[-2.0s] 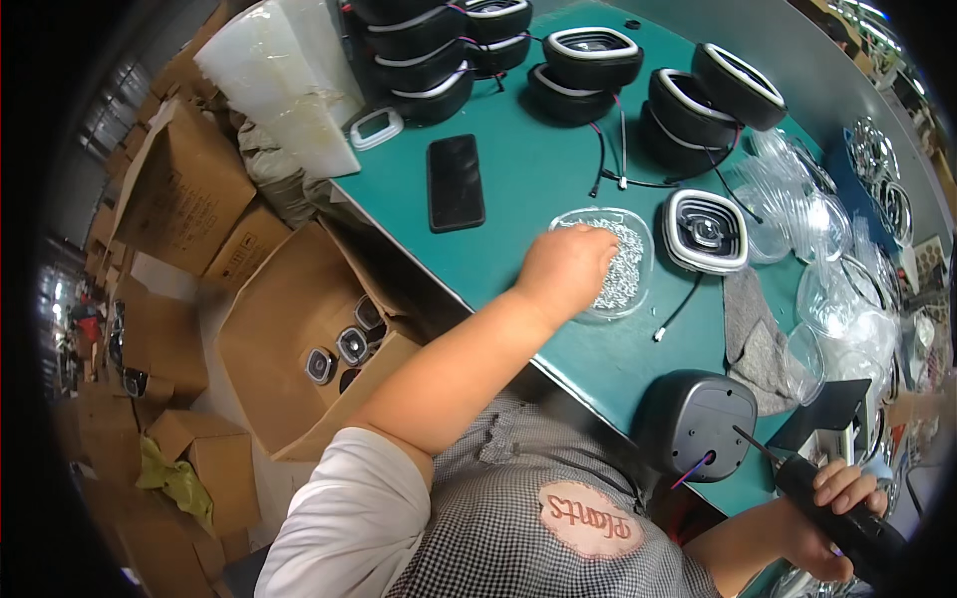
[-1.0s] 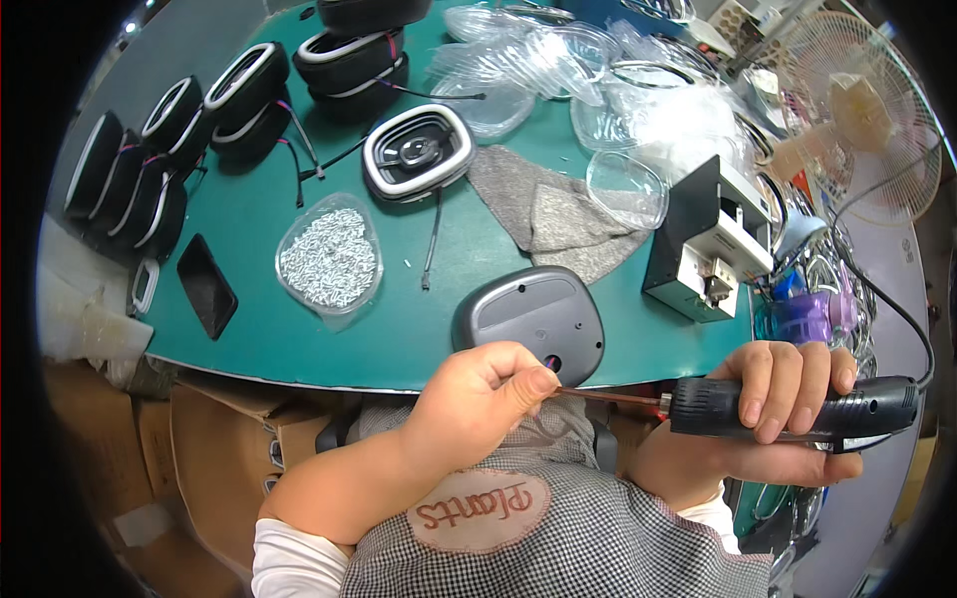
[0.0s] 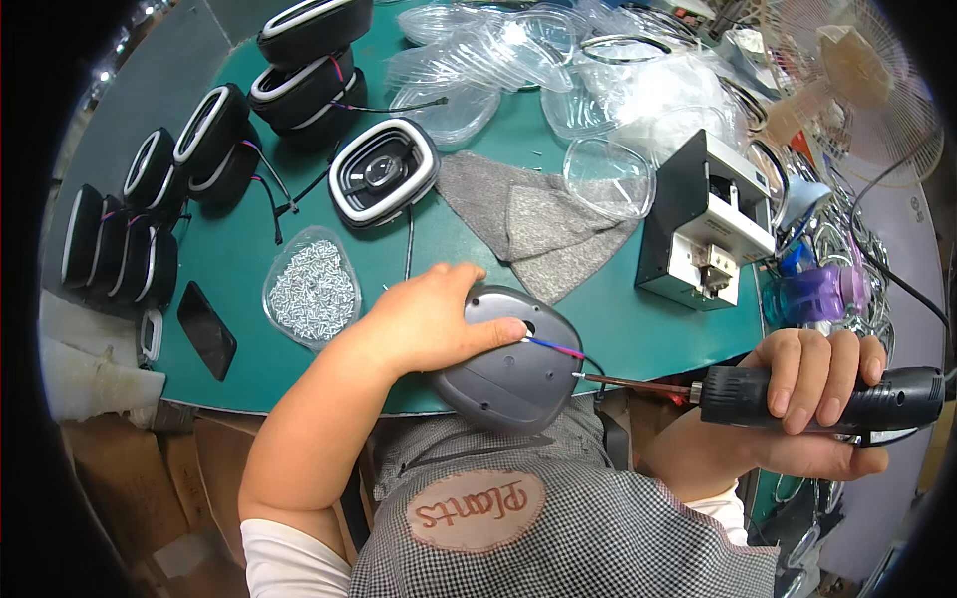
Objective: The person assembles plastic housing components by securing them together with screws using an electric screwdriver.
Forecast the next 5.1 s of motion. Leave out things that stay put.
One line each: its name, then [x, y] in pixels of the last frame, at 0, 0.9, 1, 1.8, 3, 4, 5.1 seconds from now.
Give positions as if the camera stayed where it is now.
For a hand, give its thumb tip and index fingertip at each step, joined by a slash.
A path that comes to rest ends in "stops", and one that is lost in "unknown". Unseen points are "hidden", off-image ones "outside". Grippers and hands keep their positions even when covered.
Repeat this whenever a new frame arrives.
black electric screwdriver: [815, 399] [693, 464] [685, 465] [641, 484] [554, 199] [662, 206] [549, 217]
black lamp housing: [505, 362] [547, 386] [546, 387] [552, 383] [434, 345] [458, 380] [462, 325]
small silver screw: [579, 375] [471, 370] [467, 371] hidden hidden hidden hidden
left hand: [516, 336]/[472, 284] [526, 387]/[496, 339] [527, 388]/[496, 339] [539, 391]/[506, 337] [376, 376]/[359, 300] [421, 376]/[402, 329] [449, 410]/[472, 427]
right hand: [879, 466]/[876, 361] [742, 541]/[758, 451] [726, 558]/[743, 458] [627, 525]/[611, 456] [544, 233]/[570, 183] [623, 249]/[633, 178] [541, 268]/[539, 226]

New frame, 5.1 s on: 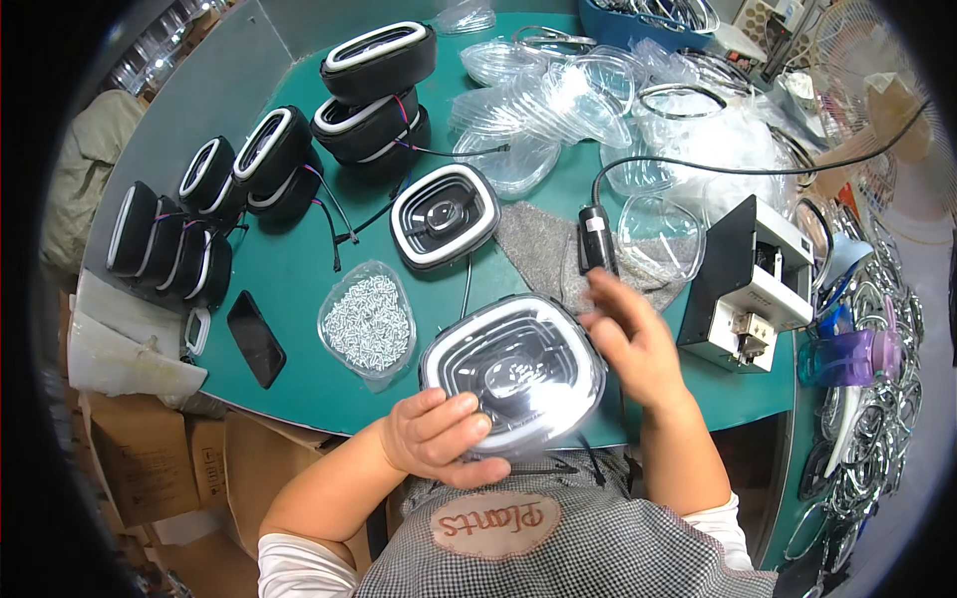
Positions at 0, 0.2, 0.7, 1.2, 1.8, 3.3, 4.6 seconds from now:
black lamp housing: [513, 374] [521, 381] [504, 377] [522, 388] [520, 390] [503, 393] [503, 393]
chrome trim ring: [680, 102] [680, 102] [680, 102] [682, 102] [633, 98] [514, 409] [533, 379]
left hand: [490, 449]/[511, 470] [496, 468]/[514, 483] [475, 380]/[458, 324] [494, 393]/[466, 337] [492, 401]/[444, 340] [424, 448]/[413, 411] [448, 415]/[469, 407]
right hand: [592, 328]/[593, 284] [594, 361]/[553, 304] [558, 392]/[570, 314] [701, 133]/[702, 112] [684, 176]/[674, 165] [610, 430]/[598, 405] [623, 344]/[604, 331]

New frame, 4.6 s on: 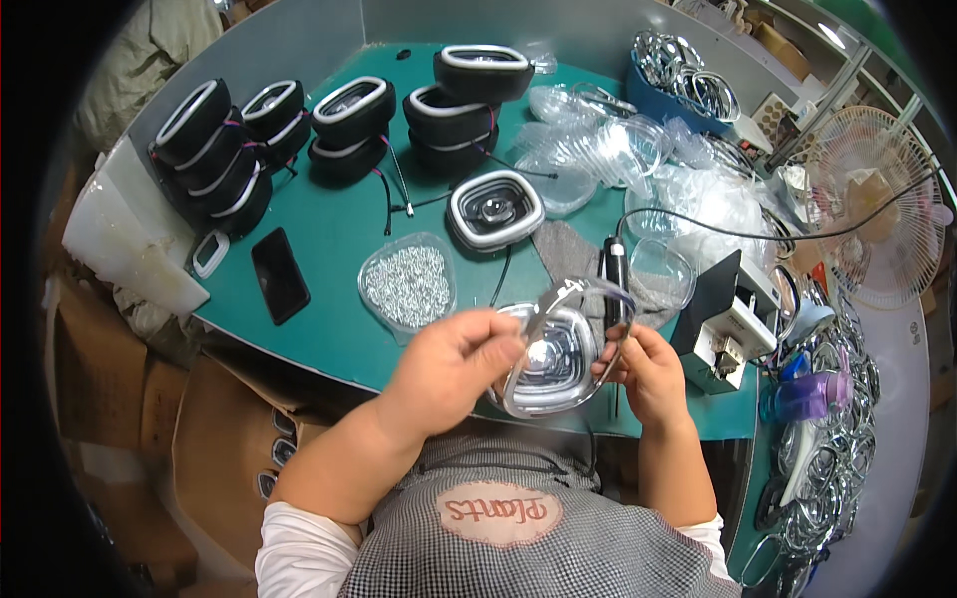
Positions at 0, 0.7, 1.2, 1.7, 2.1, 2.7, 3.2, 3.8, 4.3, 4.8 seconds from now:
black lamp housing: [544, 359] [544, 359] [544, 359] [535, 356] [533, 363] [549, 373] [550, 377] [553, 387] [555, 390] [559, 381]
chrome trim ring: [565, 347] [528, 335] [537, 349] [539, 355] [535, 361] [554, 386] [553, 388] [567, 399] [573, 399] [578, 389]
left hand: [520, 342]/[525, 349] [441, 292]/[462, 305] [442, 304]/[459, 317] [482, 345]/[464, 314] [492, 341]/[496, 327] [496, 396]/[486, 331] [499, 419]/[490, 347] [492, 413]/[484, 352] [499, 433]/[484, 359] [546, 416]/[532, 349]
right hand: [631, 338]/[615, 329] [602, 341]/[579, 334] [596, 349]/[585, 349] [583, 334]/[585, 318] [583, 345]/[581, 323] [604, 401]/[606, 347] [615, 403]/[603, 346] [610, 412]/[592, 352] [610, 416]/[585, 354] [576, 425]/[582, 339]

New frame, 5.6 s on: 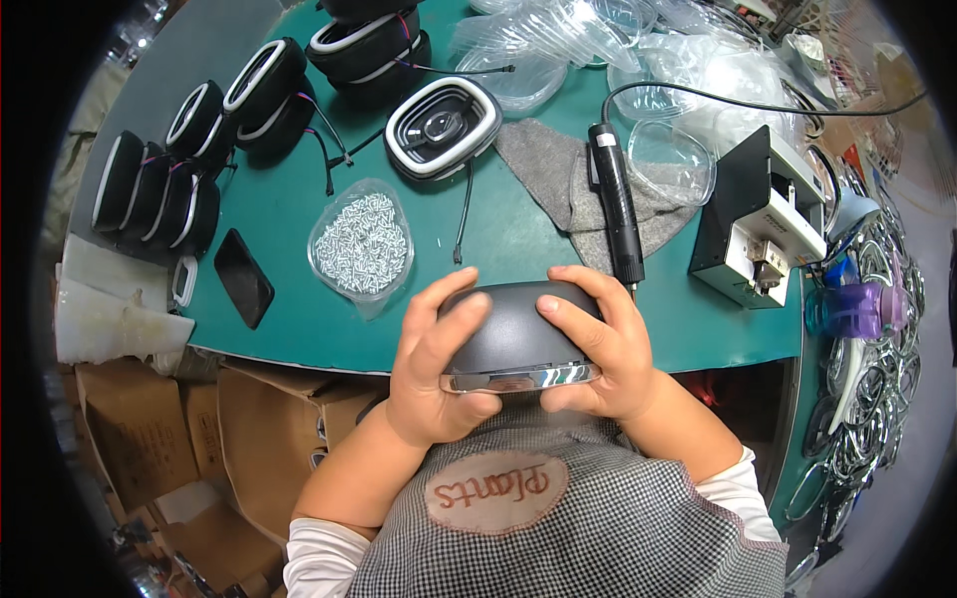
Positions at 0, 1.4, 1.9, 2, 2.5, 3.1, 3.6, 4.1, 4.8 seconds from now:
black lamp housing: [517, 336] [506, 335] [497, 353] [499, 350] [492, 330] [481, 301] [502, 292] [341, 367] [346, 459]
chrome trim ring: [517, 381] [508, 380] [497, 396] [499, 392] [489, 364] [481, 301] [500, 267] [330, 357] [345, 457]
left hand: [510, 418]/[479, 295] [496, 410]/[484, 302] [516, 419]/[464, 297] [511, 417]/[461, 294] [462, 386]/[429, 275] [377, 237]/[445, 233] [410, 239]/[458, 233] [268, 374]/[293, 337] [336, 467]/[314, 467]
right hand: [537, 419]/[541, 300] [535, 412]/[542, 277] [506, 422]/[521, 287] [511, 417]/[531, 284] [541, 358]/[539, 267] [553, 306]/[548, 236] [622, 268]/[585, 227] [513, 352]/[489, 277] [530, 296]/[505, 276]

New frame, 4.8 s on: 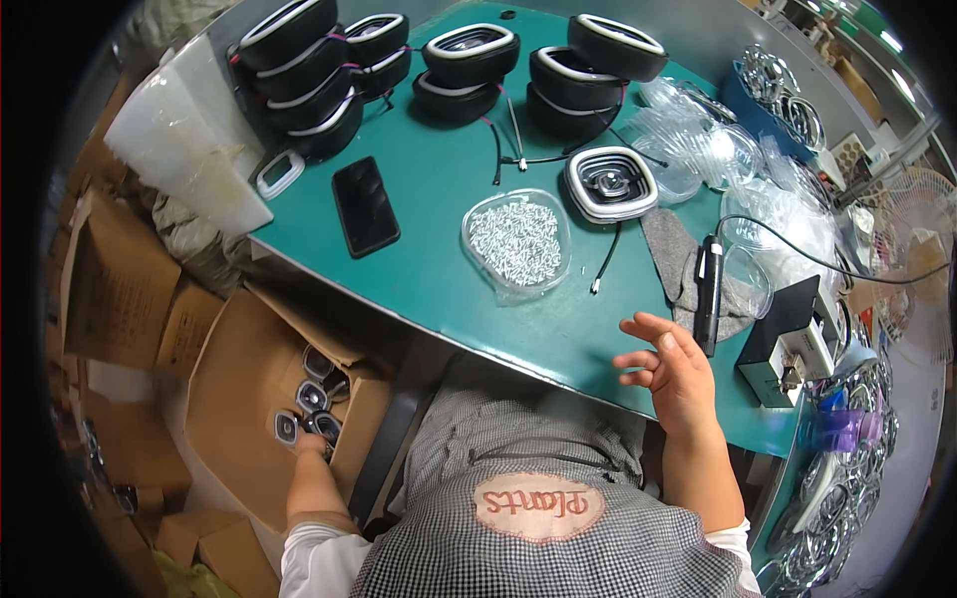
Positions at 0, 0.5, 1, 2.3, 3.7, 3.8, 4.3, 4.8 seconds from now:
black lamp housing: [616, 46] [616, 46] [616, 46] [700, 336] [650, 328] [650, 327] [656, 324] [648, 327]
clear plastic lens cover: hidden hidden hidden hidden hidden hidden [731, 158] [741, 255]
left hand: [312, 431]/[288, 420] [340, 263]/[339, 248] [573, 62]/[546, 48] [644, 318]/[638, 270] [606, 331]/[595, 274] [604, 334]/[593, 277] [607, 338]/[596, 281] [611, 332]/[593, 281]
right hand: [666, 334]/[641, 316] [640, 330]/[627, 318] [626, 353]/[618, 338] [760, 399]/[702, 324] [721, 334]/[729, 305] [738, 240]/[749, 221] [743, 160]/[741, 165] [812, 286]/[802, 283]

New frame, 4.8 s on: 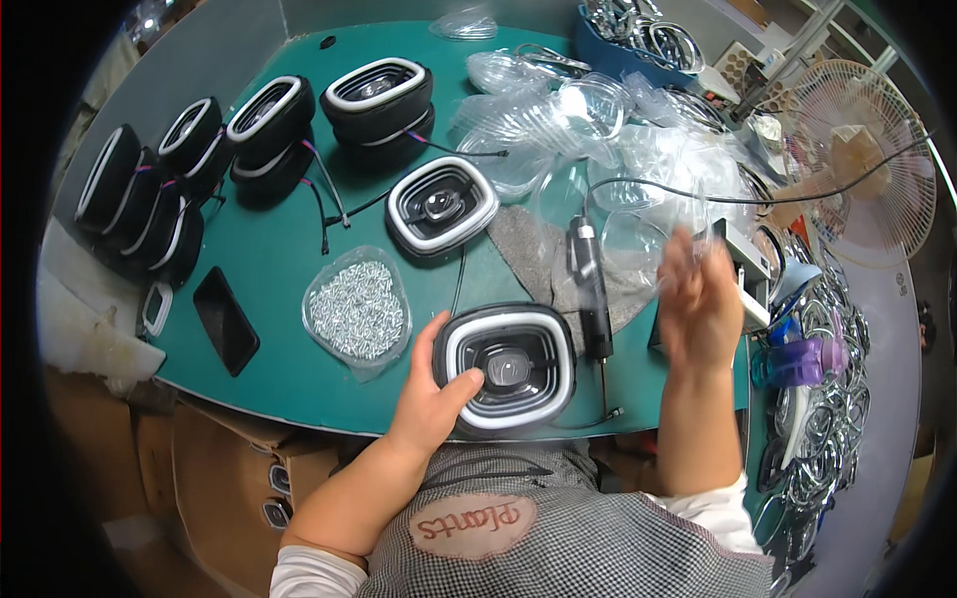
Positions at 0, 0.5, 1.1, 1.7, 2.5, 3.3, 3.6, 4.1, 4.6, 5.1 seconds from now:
black lamp housing: [505, 368] [502, 365] [498, 371] [505, 377] [531, 403] [522, 385] [527, 389] [545, 383] [536, 381] [543, 375]
clear plastic lens cover: [606, 239] [551, 383] [517, 362] [510, 374] [514, 411] [513, 379] [519, 383] [541, 370] [426, 393] [507, 376]
left hand: [477, 374]/[449, 319] [474, 369]/[446, 316] [461, 370]/[445, 315] [482, 388]/[450, 321] [486, 401]/[456, 341] [487, 350]/[466, 315] [505, 380]/[451, 303] [530, 440]/[554, 309] [453, 365]/[412, 323] [444, 376]/[443, 382]
right hand: [708, 249]/[696, 246] [614, 372]/[591, 356] [572, 360]/[554, 338] [551, 368]/[576, 312] [557, 422]/[562, 347] [561, 379]/[562, 323] [578, 365]/[558, 320] [583, 356]/[555, 317] [562, 366]/[551, 323] [598, 366]/[561, 321]

